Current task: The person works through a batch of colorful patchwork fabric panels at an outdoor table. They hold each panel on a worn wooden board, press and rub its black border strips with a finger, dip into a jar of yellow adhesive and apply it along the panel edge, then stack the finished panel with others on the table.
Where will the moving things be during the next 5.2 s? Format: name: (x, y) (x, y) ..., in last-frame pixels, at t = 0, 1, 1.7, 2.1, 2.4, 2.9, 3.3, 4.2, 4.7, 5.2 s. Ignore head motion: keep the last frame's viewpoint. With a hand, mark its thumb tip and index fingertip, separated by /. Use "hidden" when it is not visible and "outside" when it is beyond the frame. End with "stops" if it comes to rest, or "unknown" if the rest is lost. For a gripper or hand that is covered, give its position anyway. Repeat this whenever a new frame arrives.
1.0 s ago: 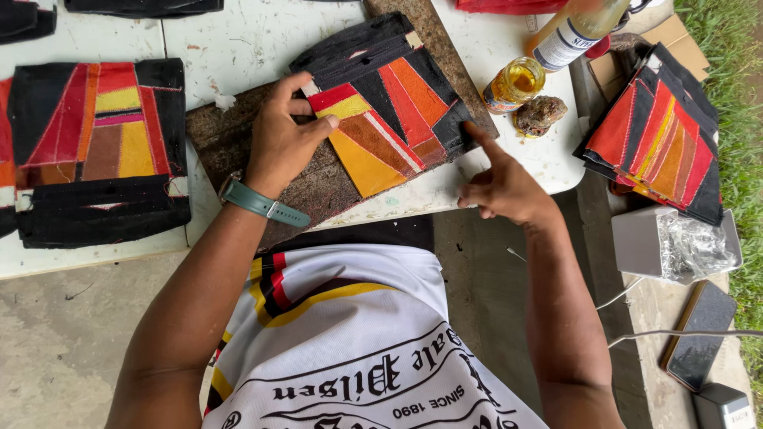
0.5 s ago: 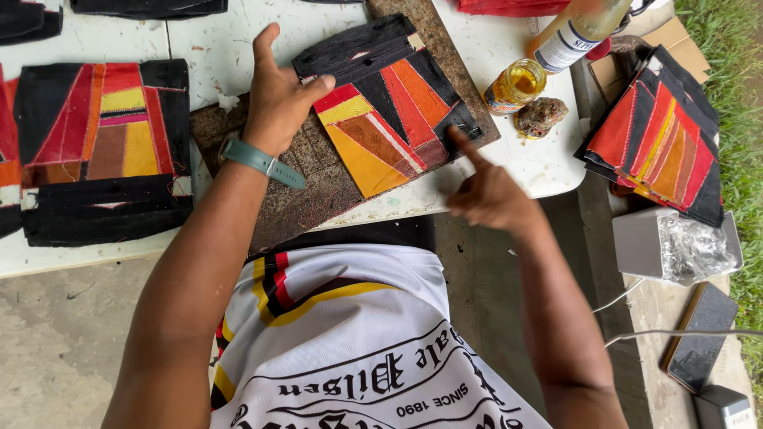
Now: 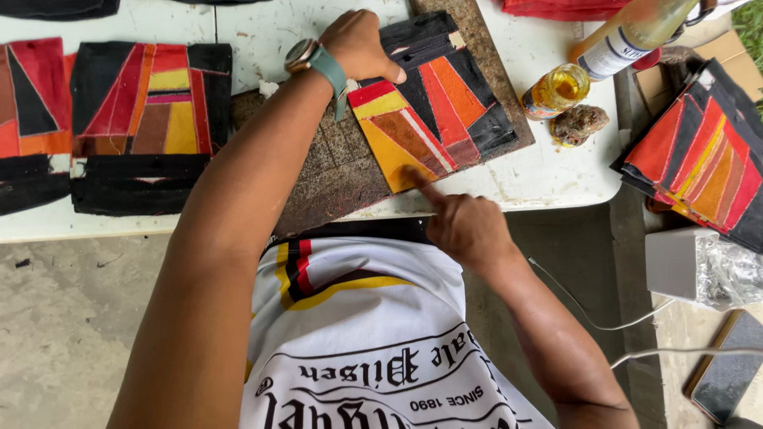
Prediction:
colorful patchwork fabric panel with black border: (427, 104) (392, 95) (411, 109) stops
left hand: (398, 79)/(370, 46) (344, 93)/(347, 65) (371, 140)/(373, 120) (371, 139)/(369, 119) (376, 136)/(373, 113) (365, 129)/(350, 111) stops
right hand: (433, 220)/(409, 172) (566, 139)/(552, 89) (525, 227)/(533, 133) (445, 252)/(438, 168) (467, 226)/(471, 149) (459, 211)/(482, 138) (428, 226)/(420, 165) (442, 210)/(417, 162) (475, 210)/(470, 149) (563, 120)/(573, 92)

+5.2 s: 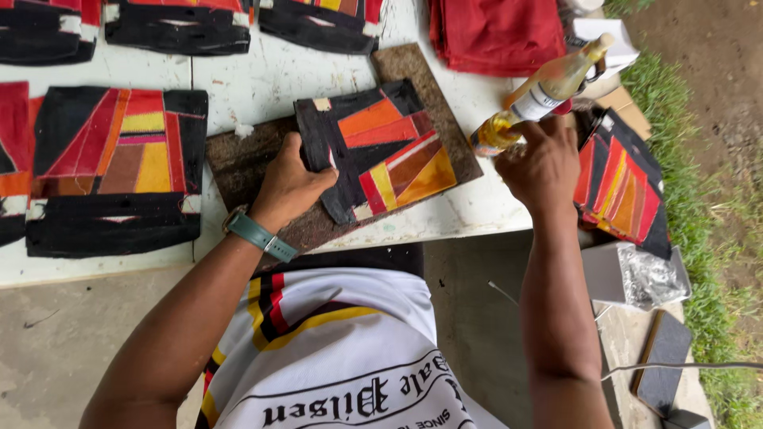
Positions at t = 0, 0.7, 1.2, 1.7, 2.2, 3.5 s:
right hand: (501, 160)/(506, 138) (474, 192)/(451, 161) (465, 188)/(440, 164) (451, 211)/(439, 181) (365, 287)/(349, 211) (480, 167)/(501, 129)

